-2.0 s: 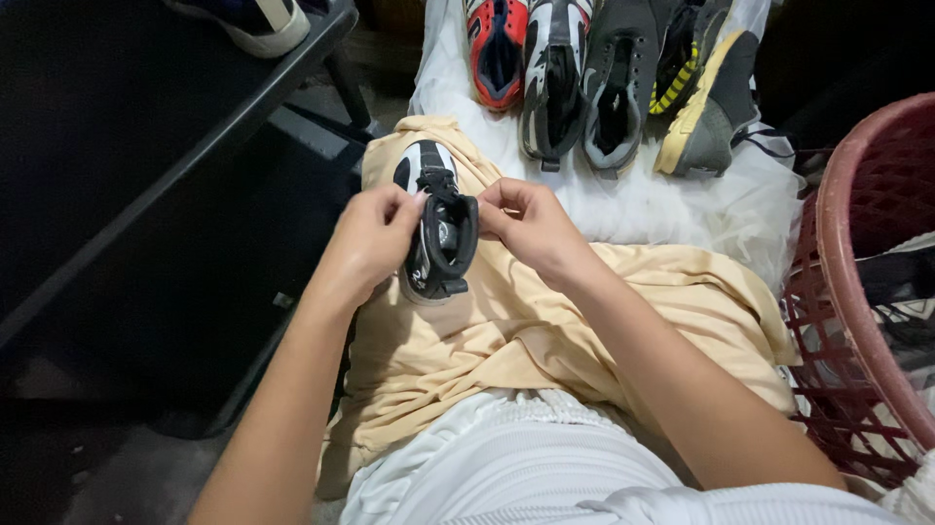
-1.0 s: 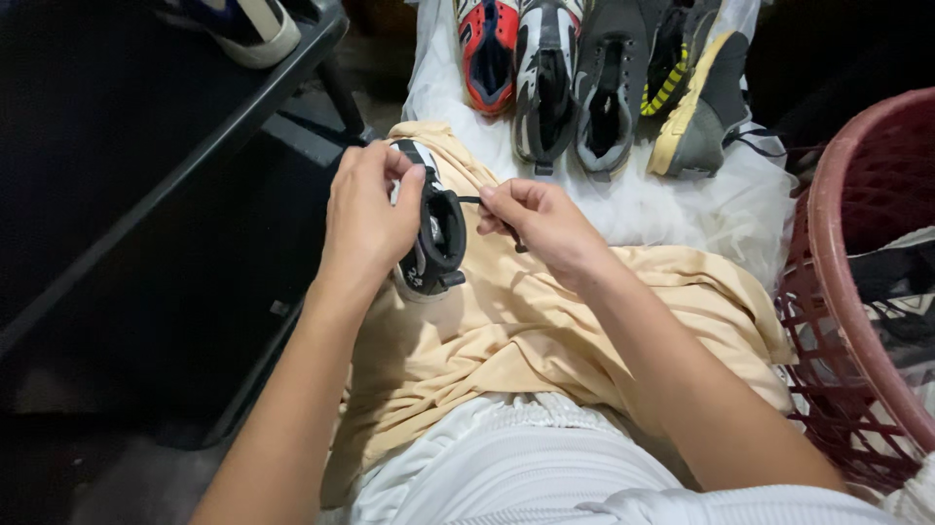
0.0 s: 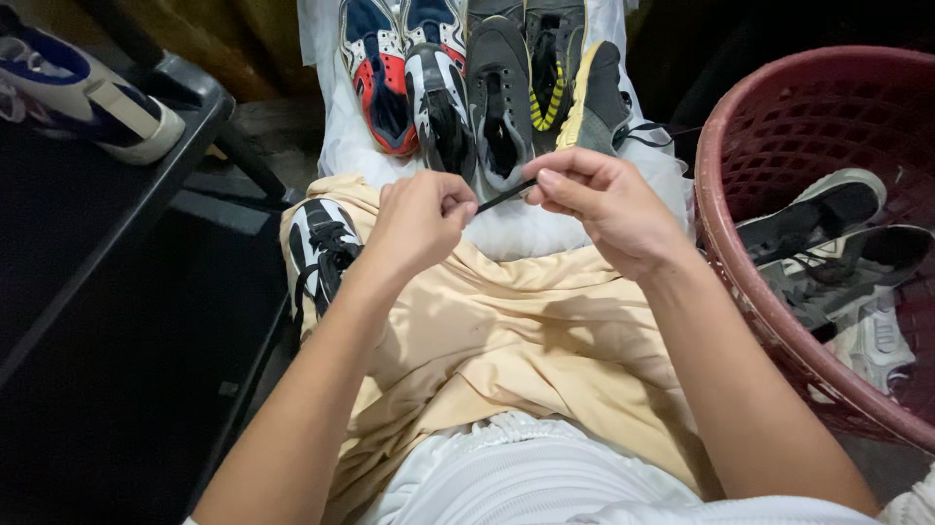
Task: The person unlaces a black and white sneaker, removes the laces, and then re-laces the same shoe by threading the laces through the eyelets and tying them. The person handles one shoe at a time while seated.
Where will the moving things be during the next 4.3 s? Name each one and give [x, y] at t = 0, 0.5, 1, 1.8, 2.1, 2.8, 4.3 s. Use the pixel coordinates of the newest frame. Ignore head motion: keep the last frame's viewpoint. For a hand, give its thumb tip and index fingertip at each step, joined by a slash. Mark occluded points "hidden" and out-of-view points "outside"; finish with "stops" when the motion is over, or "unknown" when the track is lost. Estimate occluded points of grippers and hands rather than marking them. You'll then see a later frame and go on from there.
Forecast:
black and white sneaker: [327, 255] [327, 255] [342, 272] stops
black shoelace: [504, 195] [500, 230] [428, 264] [346, 262] [339, 258] [339, 255] [308, 275]
left hand: [470, 209]/[468, 207] [470, 218]/[468, 216] [327, 241]/[300, 241] [305, 276]/[315, 279] [308, 277]/[314, 277] [316, 275]/[316, 272] [194, 226]/[216, 236]
right hand: [544, 179]/[529, 172] [546, 170]/[530, 173] [402, 181]/[396, 174] [344, 266]/[334, 257] [341, 270]/[329, 260] [340, 269]/[333, 261] [359, 260]/[386, 264]

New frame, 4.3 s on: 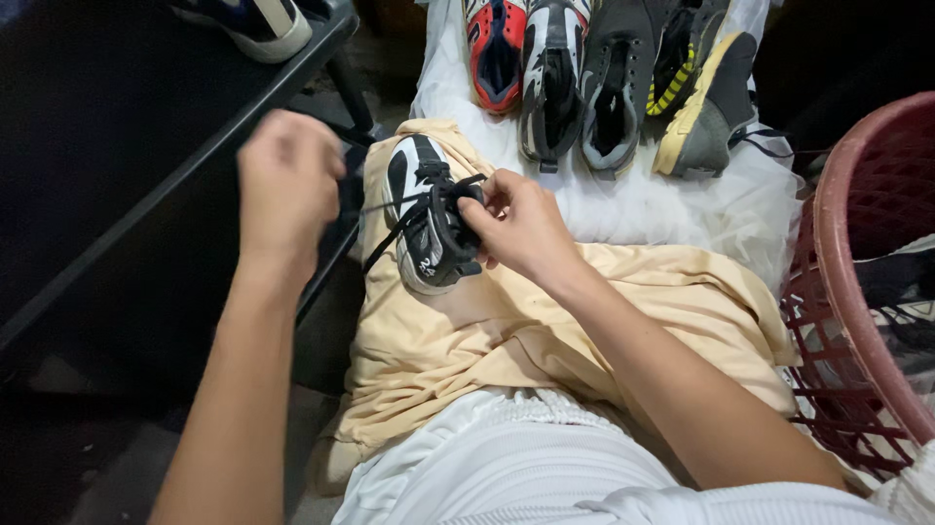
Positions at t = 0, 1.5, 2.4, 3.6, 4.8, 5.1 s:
black and white sneaker: [430, 214] [426, 217] [433, 241] [433, 241] [442, 230] [446, 227]
black shoelace: [413, 204] [417, 188] [466, 182] [446, 163] [453, 194] [454, 190]
left hand: [328, 129]/[343, 144] [405, 207]/[396, 207] [442, 168]/[454, 159] [442, 155]/[449, 159] [452, 195]/[444, 193] [454, 191]/[444, 194]
right hand: [460, 203]/[482, 214] [449, 210]/[468, 205] [460, 152]/[456, 138] [468, 143]/[469, 114] [486, 200]/[472, 206] [483, 198]/[471, 206]

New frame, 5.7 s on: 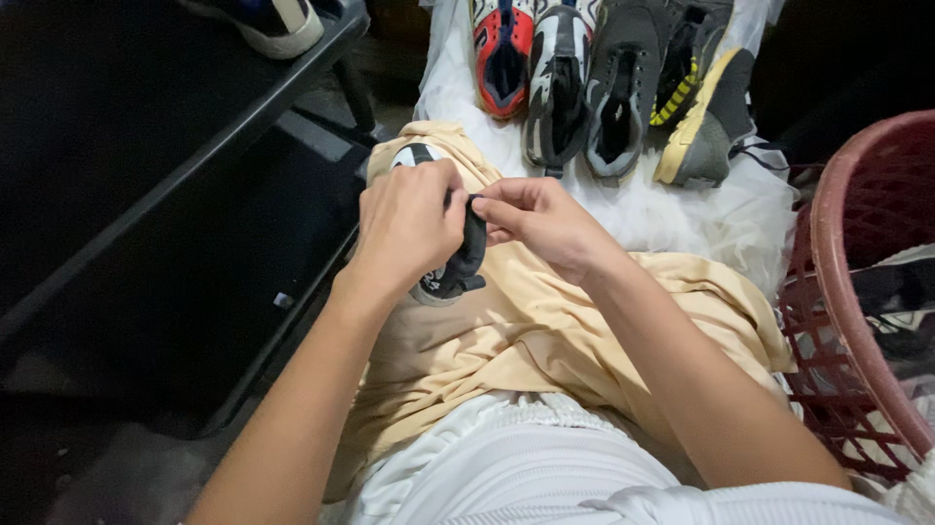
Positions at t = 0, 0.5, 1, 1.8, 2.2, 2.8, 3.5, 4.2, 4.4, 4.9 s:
black and white sneaker: [459, 236] [460, 231] [445, 228] [452, 232] [440, 232] [437, 245] stops
black shoelace: [456, 197] [466, 194] [503, 200] [496, 220] [474, 215] [481, 190] [448, 120] [453, 125] [446, 132] [445, 140]
left hand: [464, 194]/[454, 195] [467, 201]/[454, 193] [444, 211]/[422, 160] [445, 195]/[425, 187] [405, 190]/[384, 168] [425, 114]/[422, 121] [444, 68]/[461, 103] [454, 131]/[454, 120] [444, 126]/[429, 128] [446, 99]/[450, 141]
right hand: [480, 205]/[468, 214] [487, 193]/[479, 204] [595, 200]/[591, 206] [492, 202]/[483, 221] [486, 200]/[479, 212] [512, 131]/[506, 127] [435, 152]/[445, 169] [461, 107]/[452, 129] [462, 111]/[454, 132] [463, 152]/[471, 143]

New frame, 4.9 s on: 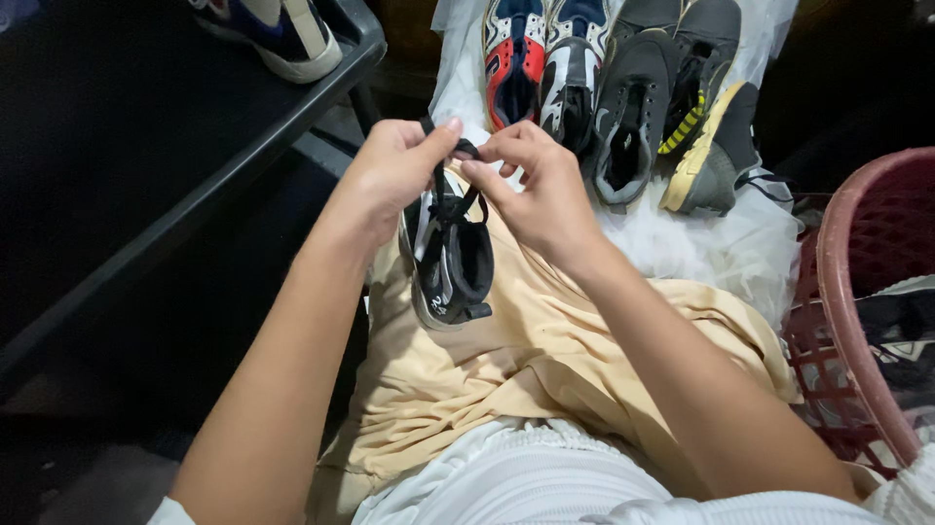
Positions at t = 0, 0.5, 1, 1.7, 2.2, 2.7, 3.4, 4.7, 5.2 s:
black shoelace: [453, 160] [454, 218] [463, 220] [455, 216] [460, 186] [465, 195] [473, 214] [460, 221] [459, 222]
left hand: [455, 123]/[457, 162] [375, 216]/[374, 256] [433, 239]/[433, 214] [400, 178]/[401, 211] [441, 168]/[458, 174] [464, 186]/[466, 177] [457, 210]/[456, 199] [394, 205]/[392, 236] [387, 206]/[391, 233]
right hand: [471, 173]/[478, 164] [557, 227]/[555, 225] [488, 231]/[476, 219] [511, 177]/[497, 201] [487, 178]/[462, 173] [474, 200]/[466, 186] [476, 189]/[471, 187] [523, 226]/[530, 223] [527, 228]/[536, 231]

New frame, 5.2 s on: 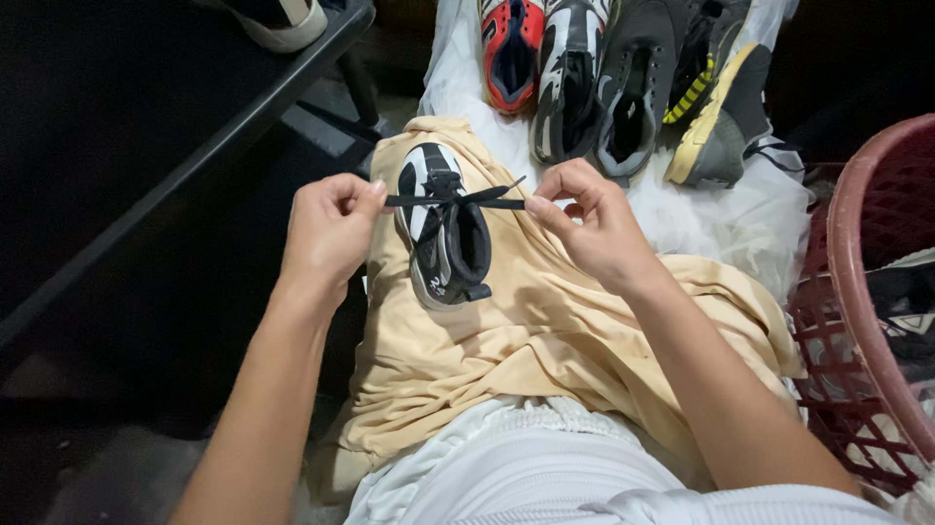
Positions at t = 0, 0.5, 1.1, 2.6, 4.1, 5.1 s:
black and white sneaker: [441, 226] [442, 220] [473, 152] [515, 82] [535, 63] [517, 69]
black and white sneaker: [568, 82] [568, 82] [568, 82] [568, 82] [576, 91] [589, 109]
black shoelace: [456, 200] [514, 76] stops
left hand: [383, 185]/[388, 213] [457, 217]/[410, 211] [476, 176]/[456, 144] [508, 145]/[501, 115] [515, 136]/[508, 89] [464, 132]/[468, 84]
right hand: [529, 204]/[538, 208] [494, 225]/[485, 246] [511, 192]/[499, 186] [522, 168]/[516, 145] [586, 121]/[598, 135] [613, 141]/[608, 158]

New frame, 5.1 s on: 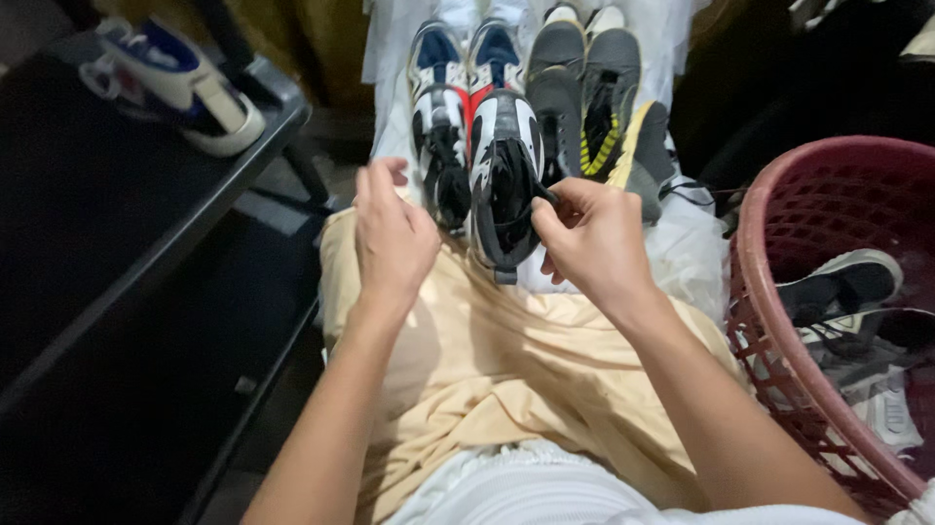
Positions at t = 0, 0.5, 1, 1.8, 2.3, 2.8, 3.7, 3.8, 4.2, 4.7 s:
black and white sneaker: [505, 182] [397, 305] [385, 329] [394, 340] [394, 340] [394, 340] [394, 340] [394, 340] [394, 325] [397, 324]
black shoelace: [508, 190] [508, 190] [388, 280] [500, 231] [522, 299] [497, 298] [496, 305] [494, 309] [503, 331] [503, 335]
left hand: [402, 207]/[400, 165] [363, 207]/[355, 222] [395, 288]/[372, 288] [428, 192]/[431, 202] [482, 229]/[489, 235] [447, 186]/[454, 183] [427, 227]/[427, 225] [420, 224]/[418, 222] [384, 276]/[379, 273] [390, 282]/[383, 274]
right hand: [535, 203]/[534, 217] [435, 289]/[452, 315] [411, 317]/[430, 340] [544, 228]/[530, 224] [502, 240]/[487, 215] [506, 264]/[498, 232] [455, 251]/[447, 229] [428, 235]/[419, 225] [422, 264]/[425, 263] [421, 263]/[428, 261]

